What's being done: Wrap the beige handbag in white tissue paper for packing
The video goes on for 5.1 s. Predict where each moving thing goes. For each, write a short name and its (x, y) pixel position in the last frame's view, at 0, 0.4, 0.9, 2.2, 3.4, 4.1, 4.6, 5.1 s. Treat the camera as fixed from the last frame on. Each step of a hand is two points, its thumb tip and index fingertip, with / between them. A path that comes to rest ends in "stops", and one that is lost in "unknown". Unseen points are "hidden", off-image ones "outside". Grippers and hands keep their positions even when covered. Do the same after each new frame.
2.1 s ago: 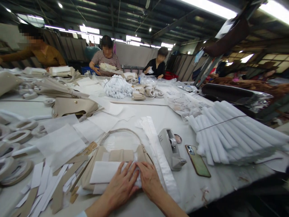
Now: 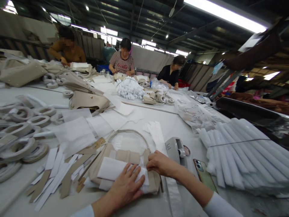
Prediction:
left hand: (140, 191)/(145, 176) (140, 191)/(144, 175) (140, 191)/(144, 175) (106, 177)/(110, 164) (85, 197)/(90, 190) (97, 173)/(95, 166) (106, 176)/(105, 162) (115, 180)/(118, 163)
right hand: (149, 168)/(150, 172) (141, 165)/(143, 168) (141, 162)/(143, 159) (139, 170)/(140, 161) unknown

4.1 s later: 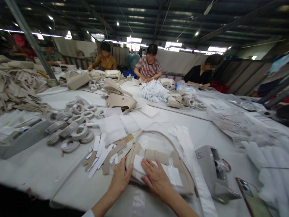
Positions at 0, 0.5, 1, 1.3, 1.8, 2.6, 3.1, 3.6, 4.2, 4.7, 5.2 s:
translucent white tissue strip: (139, 199) (139, 199) (139, 199) (139, 199) (144, 143) (140, 141) (143, 162) (144, 171) (142, 176) (140, 178) (140, 183)
left hand: (131, 163)/(127, 157) (138, 169)/(136, 156) (147, 174)/(149, 159) (144, 173)/(147, 162) (145, 173)/(147, 162) (144, 171)/(146, 161) (143, 171)/(147, 163) (137, 169)/(143, 156) (134, 174)/(145, 163) (135, 172)/(144, 167) (135, 174)/(144, 172)
right hand: (144, 176)/(140, 162) (144, 176)/(141, 162) (145, 176)/(141, 160) (156, 145)/(154, 142) (144, 140)/(145, 140) (142, 140)/(142, 141) (147, 165)/(141, 161) (147, 173)/(141, 161) (149, 175)/(141, 164) (150, 177)/(141, 169) (147, 178)/(141, 170)

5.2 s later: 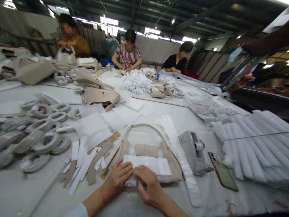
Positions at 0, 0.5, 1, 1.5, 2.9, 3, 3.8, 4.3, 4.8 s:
beige handbag: (148, 163) (147, 163) (146, 164) (146, 164) (151, 171) stops
translucent white tissue strip: (131, 181) (131, 187) (128, 203) (128, 203) (123, 212) (123, 213) (132, 169) (134, 167) (135, 164)
left hand: (125, 174)/(134, 170) (127, 177)/(133, 168) (128, 177)/(132, 170) (129, 178)/(132, 170) (129, 185)/(133, 179) (129, 187)/(133, 180) (127, 174)/(130, 173) stops
right hand: (138, 177)/(130, 170) (132, 170)/(130, 164) (137, 206)/(132, 200) (132, 208)/(128, 201) (128, 214)/(118, 212) (128, 213)/(119, 212) (136, 158)/(139, 154) (133, 160)/(134, 151) (132, 160)/(133, 148)

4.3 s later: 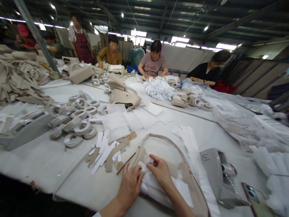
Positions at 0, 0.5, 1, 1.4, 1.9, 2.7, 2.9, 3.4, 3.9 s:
beige handbag: (166, 182) (167, 181) (167, 180) (166, 179) (166, 178) (165, 177) (165, 176) (164, 178) (165, 178)
translucent white tissue strip: (148, 169) (150, 167) (149, 166) (147, 167) (146, 167) (146, 167) (146, 166) (148, 164) (147, 161)
left hand: (141, 174)/(144, 174) (140, 175)/(144, 174) (140, 175)/(143, 174) (140, 174)/(143, 174) (140, 174)/(143, 175) (140, 174)/(144, 173) (140, 174)/(144, 172) (148, 177)/(149, 165) (151, 195)/(149, 168)
right hand: (148, 163)/(149, 155) (148, 162)/(149, 151) (150, 159)/(151, 151) (150, 164)/(148, 159) (149, 162)/(148, 165) (148, 160)/(149, 167) (149, 159)/(150, 167) (148, 161)/(147, 167) (148, 161)/(147, 165)

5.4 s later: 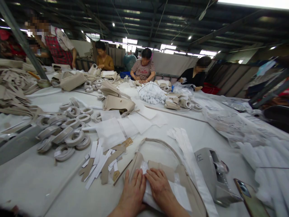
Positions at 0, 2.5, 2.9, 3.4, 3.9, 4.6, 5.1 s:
translucent white tissue strip: (144, 168) (140, 171) (142, 171) (145, 171) stops
left hand: (146, 199)/(146, 175) (135, 198)/(144, 181) (141, 200)/(145, 178) (148, 205)/(147, 177) (149, 204)/(147, 176) stops
right hand: (150, 179)/(144, 175) outside (234, 202)/(231, 202) (154, 178)/(154, 181) (149, 169)/(148, 173) (145, 168)/(146, 167) (146, 169)/(143, 161)

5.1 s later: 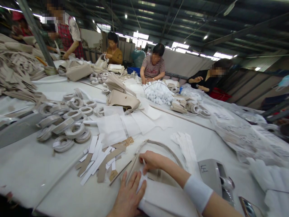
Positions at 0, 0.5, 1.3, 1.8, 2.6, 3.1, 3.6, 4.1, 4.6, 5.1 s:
beige handbag: (163, 192) (163, 193) (160, 193) (160, 194) (158, 198) (161, 200) (159, 205) (160, 201) (160, 203) (157, 198)
translucent white tissue strip: (143, 175) (144, 174) (143, 173) (144, 176) (140, 187) stops
translucent white tissue strip: (185, 184) (185, 184) (185, 184) (185, 184) (185, 184) (192, 188) outside outside outside outside
left hand: (144, 209)/(146, 181) (145, 210)/(146, 181) (141, 209)/(140, 183) (142, 211)/(139, 188) outside/(177, 197) outside/(180, 208) outside/(180, 208) outside/(177, 206) outside/(179, 213) outside/(180, 216)
right hand: (145, 174)/(143, 164) (150, 155)/(153, 160) (139, 180)/(144, 168) (149, 191)/(147, 174) (182, 191)/(177, 176) (211, 210)/(201, 195) outside outside outside outside/(179, 216)

